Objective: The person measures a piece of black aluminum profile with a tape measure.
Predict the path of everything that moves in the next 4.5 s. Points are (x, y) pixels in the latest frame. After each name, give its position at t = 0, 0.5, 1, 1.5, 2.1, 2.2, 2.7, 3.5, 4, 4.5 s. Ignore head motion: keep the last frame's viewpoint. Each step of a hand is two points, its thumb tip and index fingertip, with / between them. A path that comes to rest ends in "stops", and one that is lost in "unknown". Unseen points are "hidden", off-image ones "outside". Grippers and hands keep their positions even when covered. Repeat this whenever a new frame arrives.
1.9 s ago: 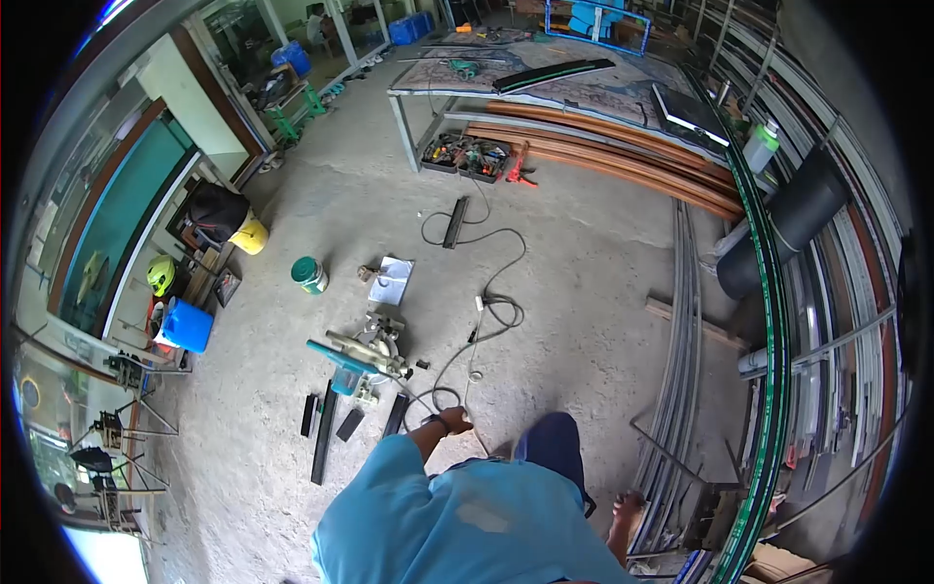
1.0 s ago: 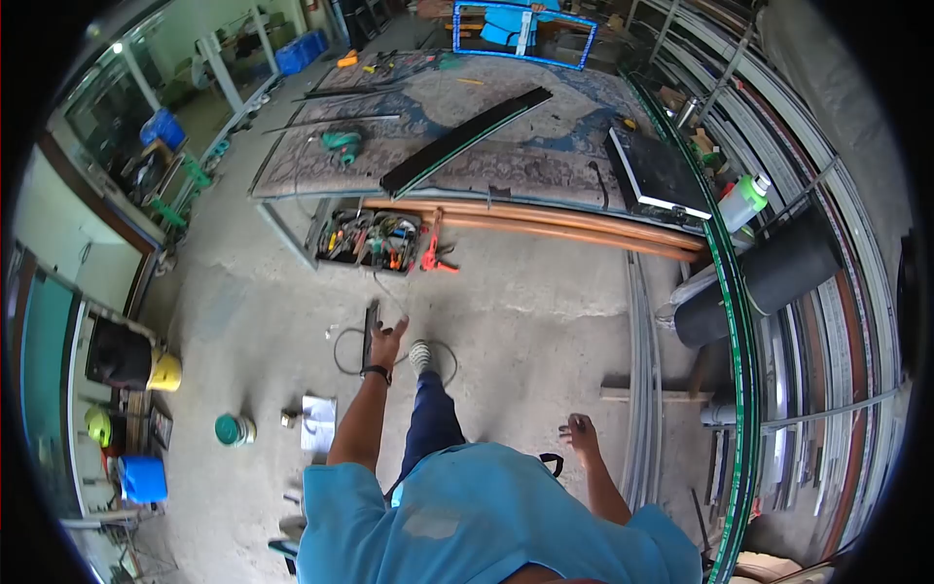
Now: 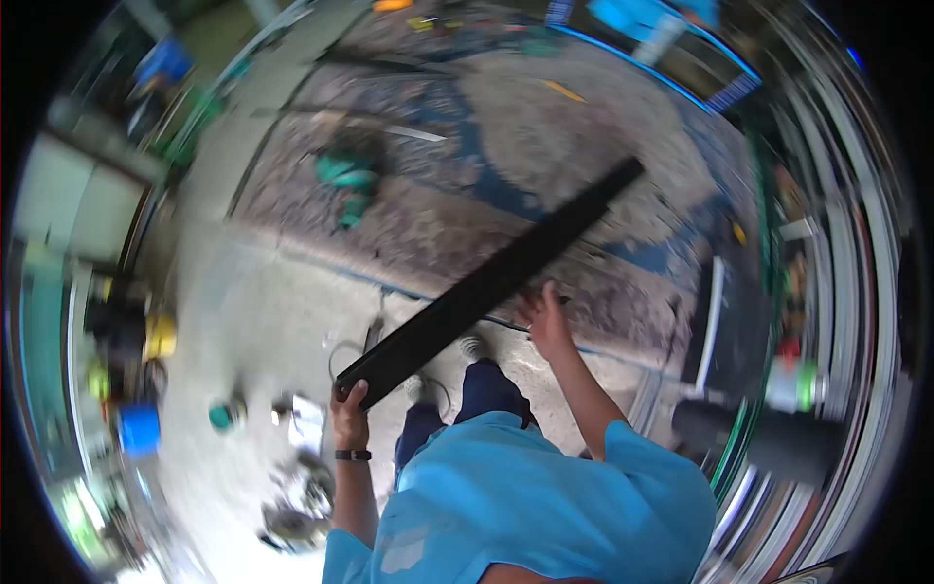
bundle of black aluminum profiles: (489, 285) (422, 452) outside outside outside outside outside outside outside hidden
left hand: (364, 381)/(357, 366) (395, 544)/(374, 526) outside outside outside outside outside outside unknown
right hand: (550, 289)/(536, 288) (467, 341)/(452, 335) outside outside outside outside outside outside outside outside

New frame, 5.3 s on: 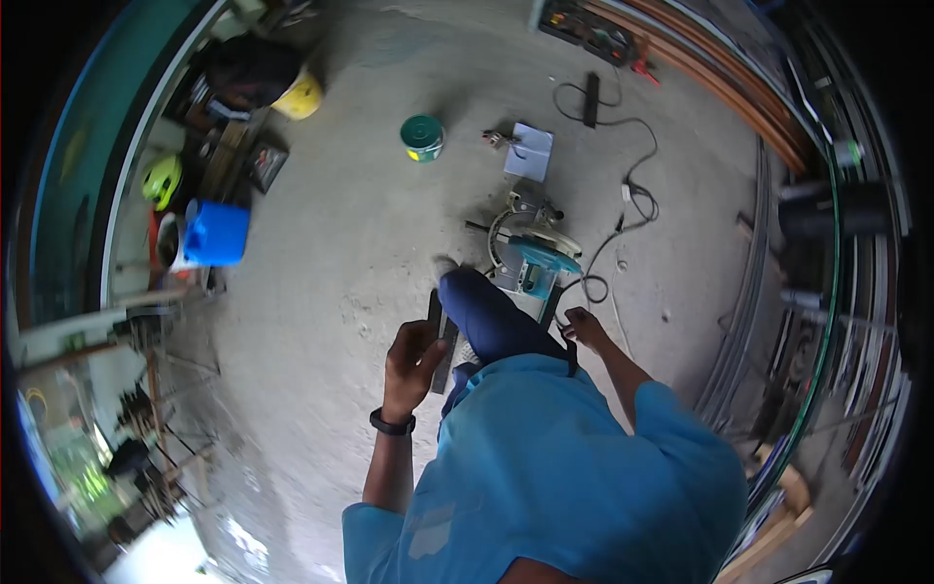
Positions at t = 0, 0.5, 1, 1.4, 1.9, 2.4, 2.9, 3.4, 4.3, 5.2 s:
long black aluminum profile: (550, 307) (550, 307) (550, 307) (550, 307) (550, 307) (550, 307) (550, 307) (550, 307) (522, 387) (505, 433)
black marker pen: hidden hidden hidden hidden (399, 162) (391, 220) (462, 279) (457, 317) stops
left hand: (444, 345)/(434, 329) (385, 156)/(379, 151) (451, 90)/(450, 88) (467, 75)/(467, 75) (456, 87)/(459, 87) (499, 199)/(504, 199) (495, 325)/(511, 325) (523, 319)/(539, 327) (531, 316)/(545, 323) (547, 337)/(554, 341)
right hand: (566, 311)/(563, 315) (504, 263)/(499, 277) (501, 227)/(495, 230) (439, 142)/(437, 156) (409, 151)/(403, 165) (408, 223)/(408, 220) (473, 283)/(473, 280) (467, 321)/(471, 317) (464, 328)/(466, 323) (460, 327)/(465, 322)

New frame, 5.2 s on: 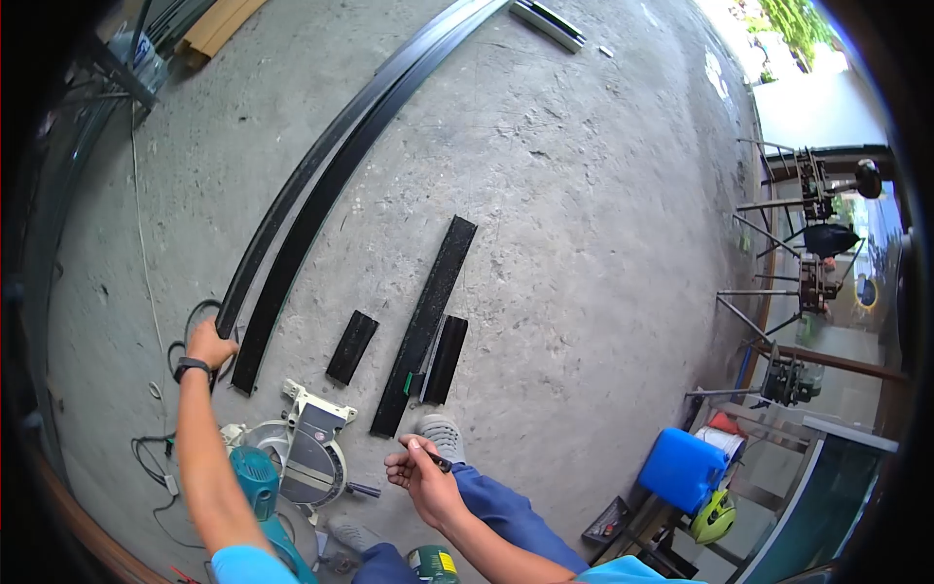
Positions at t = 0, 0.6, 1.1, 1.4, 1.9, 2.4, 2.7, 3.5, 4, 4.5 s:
long black aluminum profile: (328, 139) (496, 360) (296, 494) (270, 540) (288, 505) (316, 467) stops
gray and orange tape measure: (342, 562) (342, 562) (342, 562) (342, 562) (342, 562) (333, 562) (328, 562) outside outside outside
black marker pen: (433, 458) (545, 483) (450, 539) (388, 565) outside outside outside hidden hidden hidden
left hand: (232, 345)/(222, 329) (448, 513)/(421, 485) (304, 543)/(294, 535) (283, 558)/(271, 551) (281, 549)/(264, 544) (342, 567)/(321, 562) (334, 563)/(322, 558) outside outside outside
right hand: (414, 442)/(400, 440) (549, 466)/(534, 453) (446, 501)/(428, 492) (387, 568)/(373, 553) outside outside outside outside outside outside

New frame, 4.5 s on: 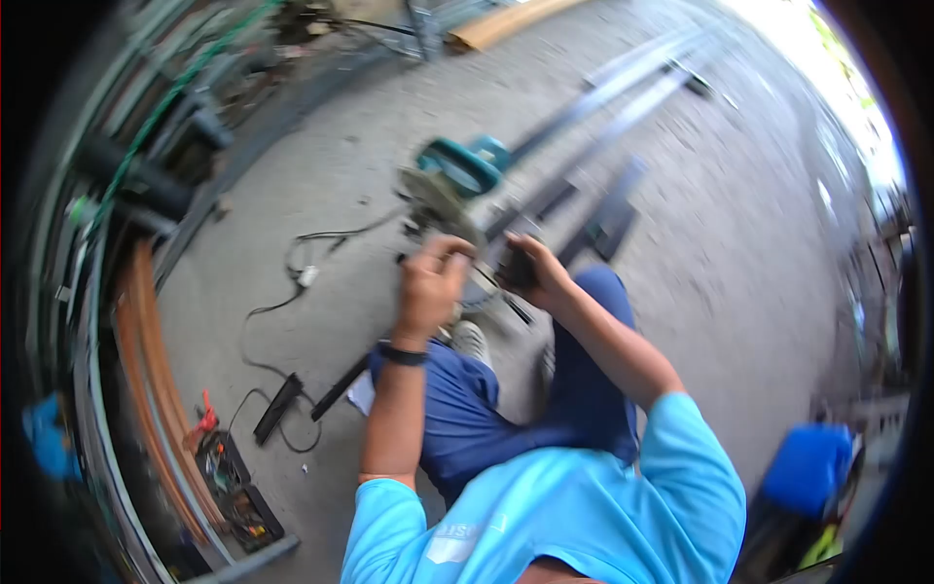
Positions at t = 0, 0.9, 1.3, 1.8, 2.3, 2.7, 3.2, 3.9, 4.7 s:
gray and orange tape measure: (517, 269) (413, 266) (440, 267) (455, 277) (450, 266) (452, 262) (475, 261) (464, 338) (526, 401)
short black profile offcut with blue film: (552, 201) (552, 201) (552, 201) (566, 203) (609, 264) (610, 266) (608, 225) (580, 312) (570, 333)
short black profile offcut with white film: (616, 231) (616, 231) (616, 231) (616, 231) (616, 231) (624, 221) (629, 138) (482, 284) (539, 326)
black marker pen: hidden (450, 257) (466, 239) (484, 250) (478, 239) (479, 234) hidden hidden hidden
left hand: (461, 259)/(467, 251) (377, 253)/(434, 233) (416, 238)/(458, 236) (455, 246)/(475, 250) (426, 231)/(471, 242) (428, 229)/(473, 237) (457, 282)/(490, 233) (478, 364)/(476, 299) (536, 421)/(544, 372)
right hand: (510, 235)/(504, 247) (608, 242)/(610, 242) (555, 218)/(556, 206) (568, 215)/(564, 206) (610, 234)/(638, 247) (605, 242)/(624, 251) (591, 216)/(596, 187) (542, 330)/(580, 275) (537, 373)/(561, 300)

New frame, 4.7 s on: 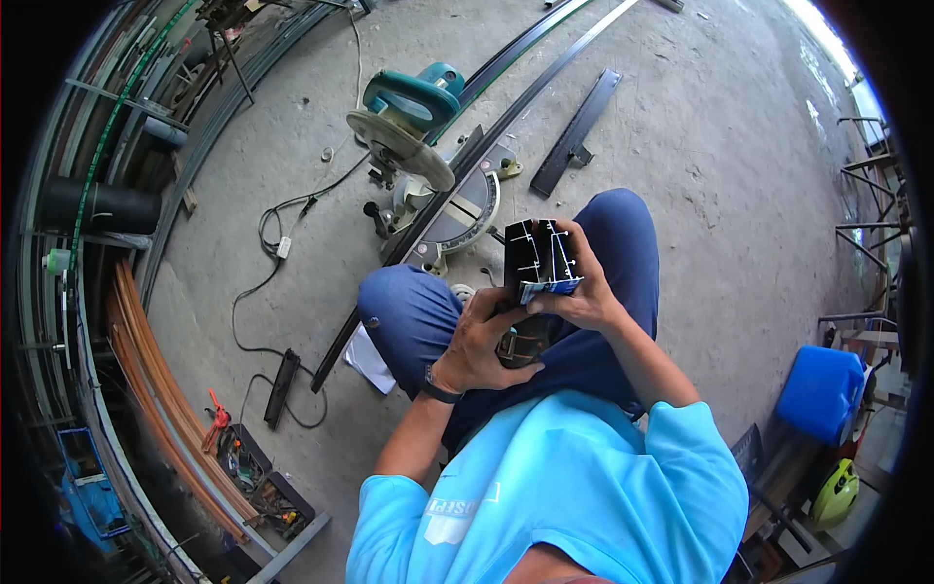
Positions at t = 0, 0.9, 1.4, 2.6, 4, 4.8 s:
gray and orange tape measure: (521, 342) (457, 334) (457, 339) (417, 358) (421, 369) (426, 361)
short black profile offcut with blue film: (559, 258) (541, 338) (551, 348) (541, 280) (508, 290) (521, 284)
short black profile offcut with white film: (522, 255) (518, 349) (529, 348) (512, 288) (483, 300) (494, 292)
left hand: (535, 364)/(536, 308) (459, 322)/(475, 294) (475, 349)/(484, 314) (460, 319)/(467, 313) (460, 327)/(470, 320) (472, 314)/(474, 311)
right hand: (527, 309)/(543, 222) (531, 386)/(501, 313) (546, 395)/(505, 329) (523, 327)/(508, 254) (490, 350)/(477, 288) (498, 340)/(489, 268)

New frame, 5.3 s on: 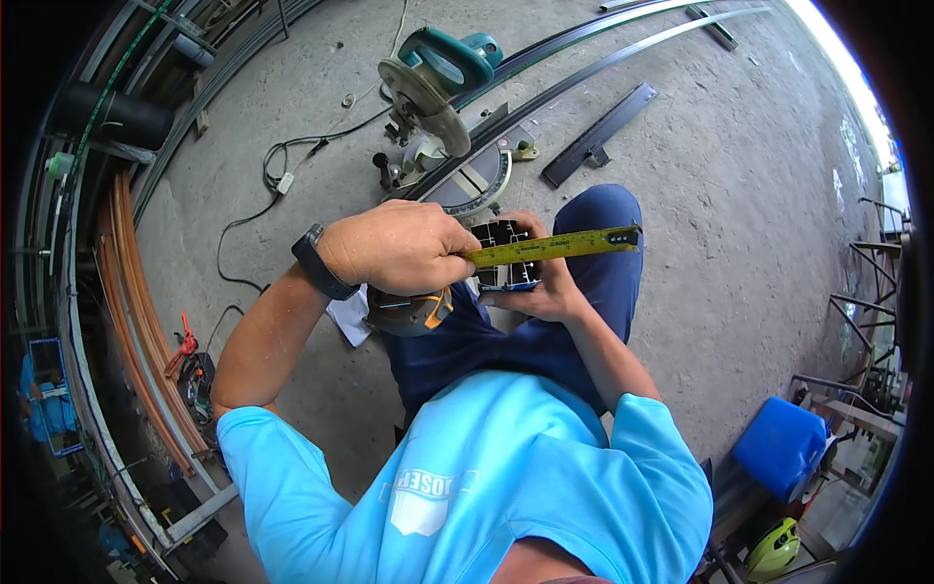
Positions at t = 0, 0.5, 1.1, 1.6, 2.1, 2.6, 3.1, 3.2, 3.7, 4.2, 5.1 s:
gray and orange tape measure: (410, 308) (411, 310) (409, 309) (398, 318) (398, 318) (400, 317) (399, 318) (399, 317) (398, 316) (400, 317) (395, 329)
short black profile offcut with blue film: (520, 255) (519, 257) (518, 257) (506, 262) (507, 262) (508, 262) (509, 264) (509, 264) (509, 264) (510, 264) (505, 280)
short black profile offcut with white film: (490, 257) (490, 258) (489, 259) (477, 266) (478, 266) (479, 265) (479, 265) (480, 265) (480, 265) (480, 265) (475, 281)
left hand: (462, 270)/(460, 268) (461, 271)/(463, 267) (460, 270)/(461, 269) (448, 278)/(450, 276) (448, 278)/(458, 272) (448, 277)/(458, 272) (449, 278)/(455, 273) (450, 278)/(453, 273) (453, 278)/(451, 273) (454, 278)/(455, 271) (448, 291)/(445, 288)
right hand: (484, 303)/(485, 250) (484, 304)/(486, 251) (481, 308)/(487, 234) (470, 316)/(483, 230) (471, 317)/(482, 231) (472, 317)/(482, 230) (473, 316)/(476, 240) (474, 316)/(476, 239) (473, 316)/(479, 233) (474, 317)/(482, 229) (469, 329)/(479, 248)

